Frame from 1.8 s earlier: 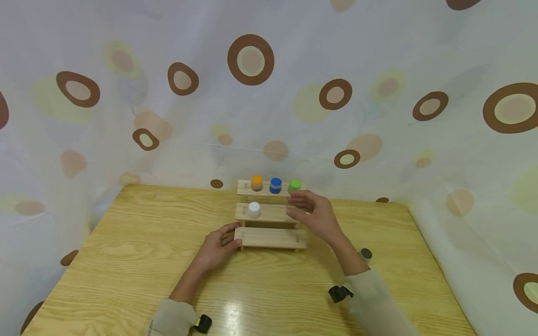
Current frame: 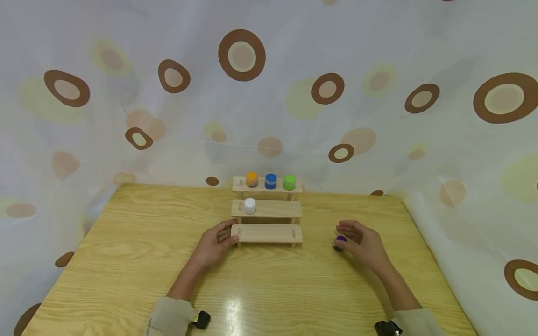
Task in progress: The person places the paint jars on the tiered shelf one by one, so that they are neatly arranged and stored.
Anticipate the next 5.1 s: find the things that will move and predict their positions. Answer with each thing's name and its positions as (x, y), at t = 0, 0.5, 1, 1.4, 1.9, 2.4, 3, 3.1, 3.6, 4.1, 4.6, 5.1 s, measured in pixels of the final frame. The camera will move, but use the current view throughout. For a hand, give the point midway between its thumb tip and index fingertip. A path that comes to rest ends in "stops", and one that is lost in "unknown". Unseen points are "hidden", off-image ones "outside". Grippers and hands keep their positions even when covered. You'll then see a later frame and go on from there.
purple paint jar: (340, 244) (340, 243) (340, 243) (341, 234) (345, 225) (328, 216) (298, 203) (294, 203) (278, 203) (271, 204) stops
right hand: (341, 230) (342, 235) (341, 236) (342, 227) (345, 218) (331, 209) (300, 198) (296, 199) (281, 198) (273, 198) (273, 201) (285, 197)

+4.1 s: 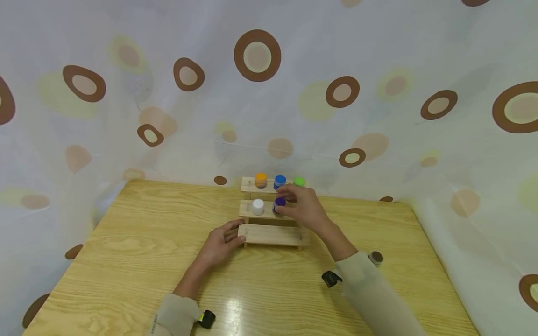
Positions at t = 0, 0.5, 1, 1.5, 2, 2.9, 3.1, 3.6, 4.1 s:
right hand: (282, 200) (282, 203) (294, 200) (312, 201) (335, 207) (374, 230) (378, 236) (371, 245) (372, 250)

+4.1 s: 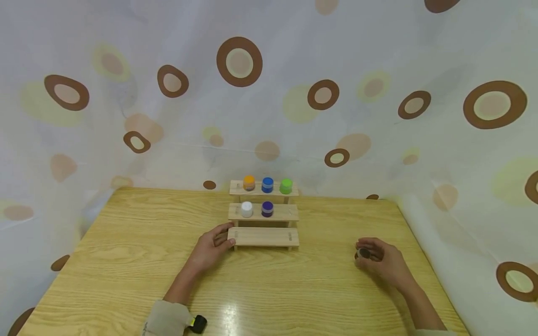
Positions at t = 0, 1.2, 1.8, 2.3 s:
dark brown paint jar: (362, 254) (349, 219) (312, 207) (290, 205)
right hand: (359, 246) (346, 214) (311, 204) (290, 203)

